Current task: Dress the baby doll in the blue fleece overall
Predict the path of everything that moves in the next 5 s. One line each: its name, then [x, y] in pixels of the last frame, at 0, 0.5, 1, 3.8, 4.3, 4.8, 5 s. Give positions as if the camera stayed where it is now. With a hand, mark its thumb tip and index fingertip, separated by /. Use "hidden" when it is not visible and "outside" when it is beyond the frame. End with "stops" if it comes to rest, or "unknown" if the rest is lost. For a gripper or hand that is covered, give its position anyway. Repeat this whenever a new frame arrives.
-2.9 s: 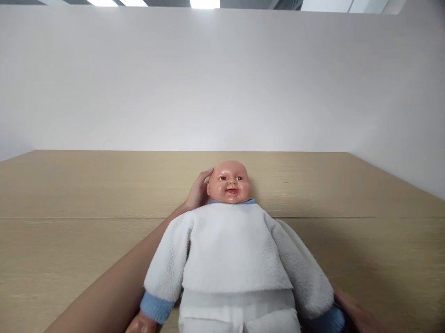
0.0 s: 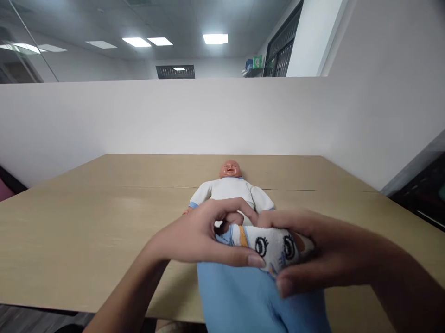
blue fleece overall: [263, 282] [256, 212] [252, 200] [246, 202] [245, 206] [258, 212] [256, 234]
left hand: [261, 272]/[254, 237] [245, 209]/[239, 185] [235, 195]/[240, 187] [230, 195]/[225, 200] [209, 234]/[215, 230] [239, 226]/[254, 211] [245, 257]/[250, 216]
right hand: [283, 302]/[269, 258] [272, 194]/[262, 187] [272, 207]/[254, 183] unknown

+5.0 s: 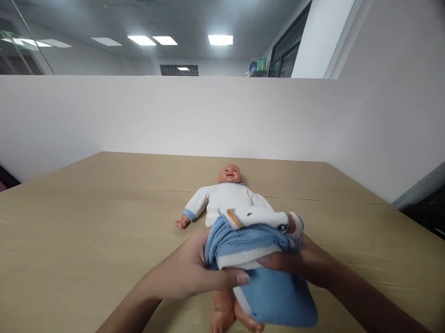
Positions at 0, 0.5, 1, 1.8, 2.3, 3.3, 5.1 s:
blue fleece overall: [259, 260] [245, 288] [242, 264] [233, 294] [231, 292] [239, 261] [245, 255]
left hand: [245, 295]/[252, 236] [226, 270]/[225, 257] [221, 250]/[224, 238] [207, 287]/[207, 270] [206, 272]/[201, 252] [213, 265]/[213, 227] [244, 239]/[251, 233]
right hand: [258, 263]/[240, 229] [235, 268]/[230, 257] [239, 246]/[238, 243] [230, 279]/[231, 268] [230, 278]/[221, 257] [242, 237]/[233, 227] [264, 235]/[260, 238]

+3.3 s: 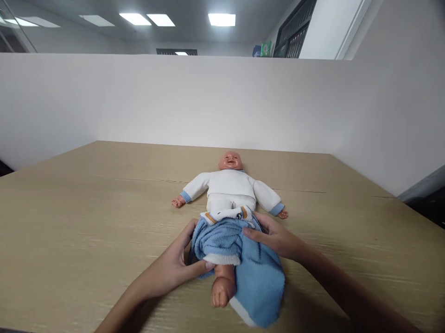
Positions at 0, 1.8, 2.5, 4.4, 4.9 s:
blue fleece overall: [240, 254] [247, 249] [253, 255] [251, 266] [255, 285]
left hand: [212, 259]/[212, 218] [246, 232]/[253, 226] [245, 249]/[256, 244] [238, 278]/[263, 264] [254, 285]/[260, 252]
right hand: [243, 229]/[233, 219] [267, 228]/[262, 230] [269, 228]/[249, 227] [258, 280]/[254, 289] unknown

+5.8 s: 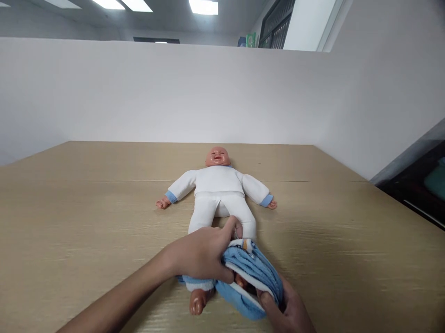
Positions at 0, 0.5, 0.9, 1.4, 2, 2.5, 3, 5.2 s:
blue fleece overall: [243, 274] [235, 262] [233, 253] [225, 252] [223, 248] [223, 240] [219, 220] [222, 221]
left hand: [234, 285]/[240, 241] [227, 277]/[234, 234] [222, 272]/[230, 249] [207, 254]/[204, 236] [196, 240]/[202, 233] [196, 222]/[199, 221] [201, 187]/[198, 192] [201, 186]/[202, 189]
right hand: [256, 286]/[250, 264] [240, 281]/[248, 248] [252, 265]/[247, 245] [251, 240]/[247, 220] [246, 218]/[246, 221] [246, 212]/[247, 217] [235, 189]/[239, 193] [242, 185]/[238, 189]

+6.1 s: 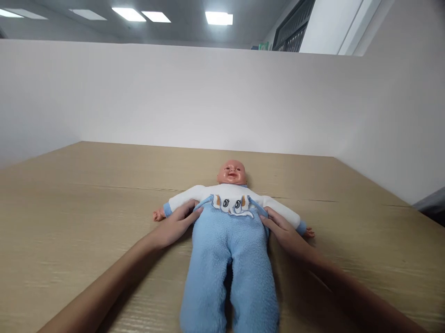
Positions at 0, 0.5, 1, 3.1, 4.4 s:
left hand: [204, 209]/[204, 216] [202, 208]/[208, 204] [207, 206]/[209, 198] [205, 202]/[210, 193] [201, 203]/[200, 209]
right hand: [258, 216]/[253, 217] [261, 220]/[252, 213] [262, 215]/[258, 206] [259, 214]/[255, 202] [265, 218]/[263, 220]

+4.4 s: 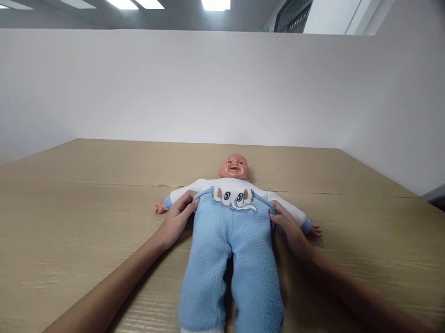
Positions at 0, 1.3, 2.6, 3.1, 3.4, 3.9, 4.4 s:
blue fleece overall: [232, 247] [234, 239] [230, 241] [232, 239] [232, 238] [233, 239] [237, 243]
right hand: [268, 213]/[266, 215] [202, 177]/[193, 169] [216, 180]/[222, 183] [217, 182]/[223, 183] [217, 182]/[224, 183] [218, 182]/[227, 183] [250, 194]/[252, 188]

